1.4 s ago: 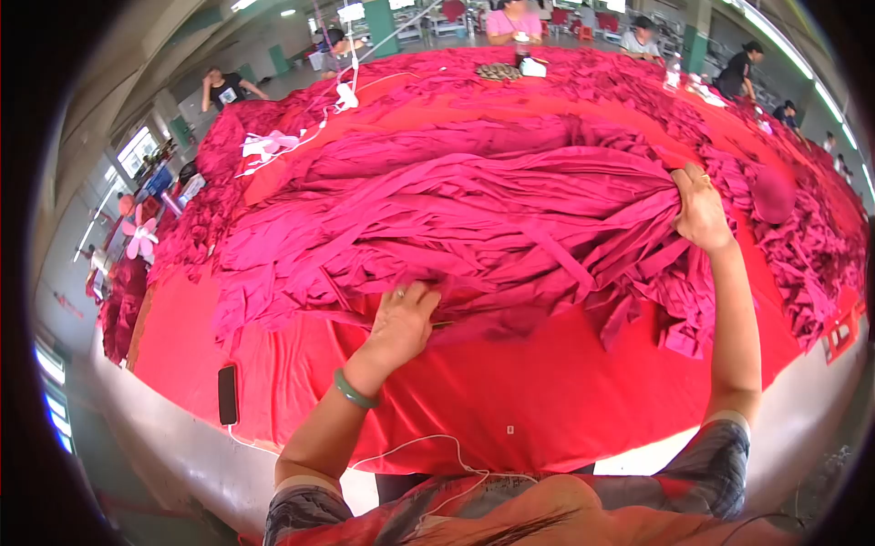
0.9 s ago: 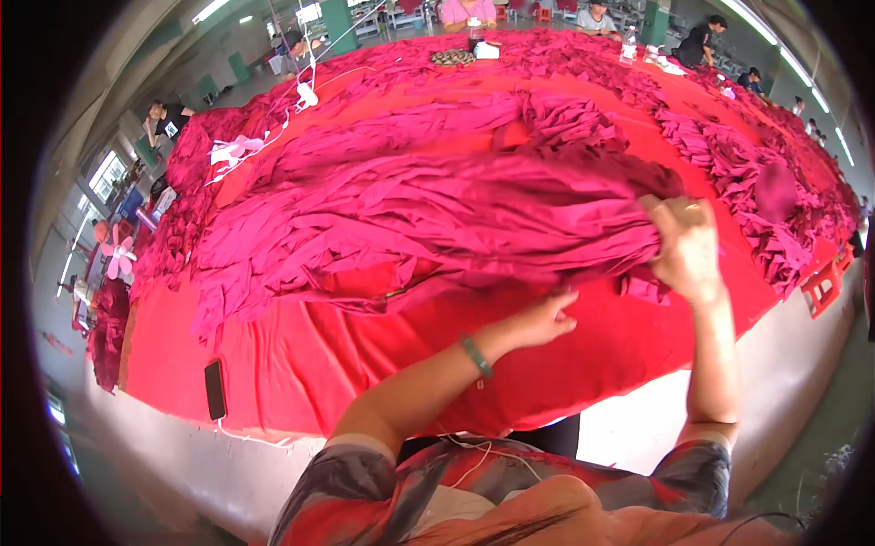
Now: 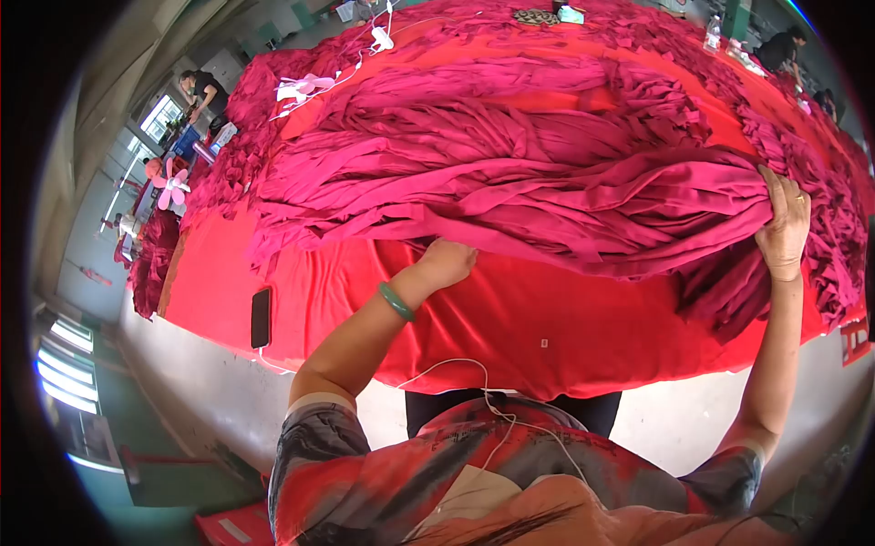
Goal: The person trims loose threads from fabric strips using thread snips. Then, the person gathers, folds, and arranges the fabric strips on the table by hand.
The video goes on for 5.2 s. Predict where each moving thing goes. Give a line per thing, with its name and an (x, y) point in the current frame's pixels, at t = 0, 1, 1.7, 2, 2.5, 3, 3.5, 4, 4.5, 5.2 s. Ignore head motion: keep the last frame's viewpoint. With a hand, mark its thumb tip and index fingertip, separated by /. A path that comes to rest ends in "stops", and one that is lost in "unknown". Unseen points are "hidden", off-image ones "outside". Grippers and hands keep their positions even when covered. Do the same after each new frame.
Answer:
tied bundle of magenta fabric strips: (526, 212) (445, 203) (594, 245) (594, 248) (527, 249) (524, 279) (502, 297) (454, 267) (427, 260) (435, 276)
blue-handled thread snips: hidden (455, 274) (576, 216) (598, 209) (577, 223) (555, 237) (530, 248) (566, 223) (573, 247) (564, 249)
left hand: (473, 259)/(471, 254) (449, 281)/(459, 274) (574, 227)/(579, 222) (589, 210)/(590, 208) (542, 293)/(547, 285) (545, 235)/(541, 237) (518, 248)/(514, 252) (546, 231)/(565, 208) (470, 206)/(462, 208) (428, 212)/(436, 198)
right hand: (776, 210)/(765, 162) (766, 228)/(752, 185) (747, 313)/(755, 290) (696, 357)/(693, 360) (729, 299)/(728, 294) (638, 286)/(643, 299) (739, 264)/(750, 265) (560, 230)/(549, 223) (577, 229)/(569, 239) (569, 233)/(560, 242)

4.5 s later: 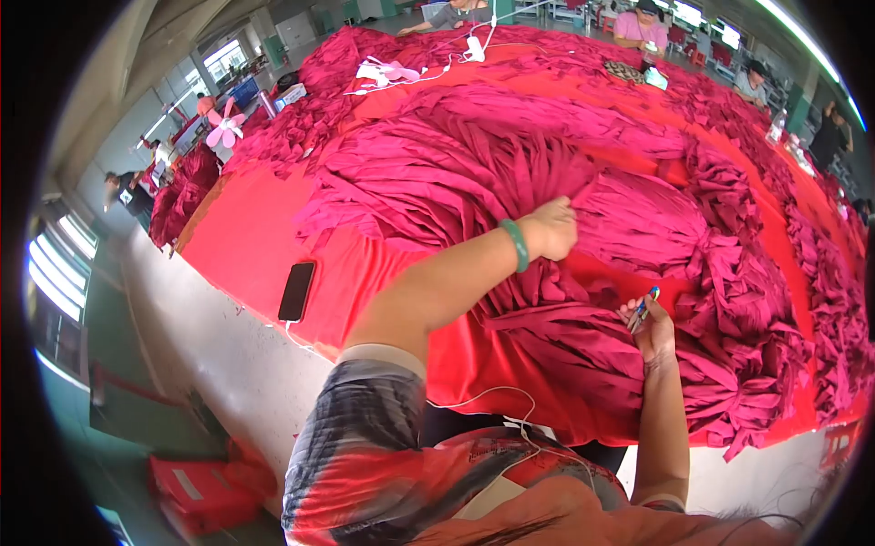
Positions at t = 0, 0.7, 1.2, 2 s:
tied bundle of magenta fabric strips: (513, 287) (537, 307) (525, 311) (522, 324)
left hand: (560, 245)/(551, 244) (535, 241)/(548, 231) (394, 227)/(388, 210) (409, 249)/(392, 240)

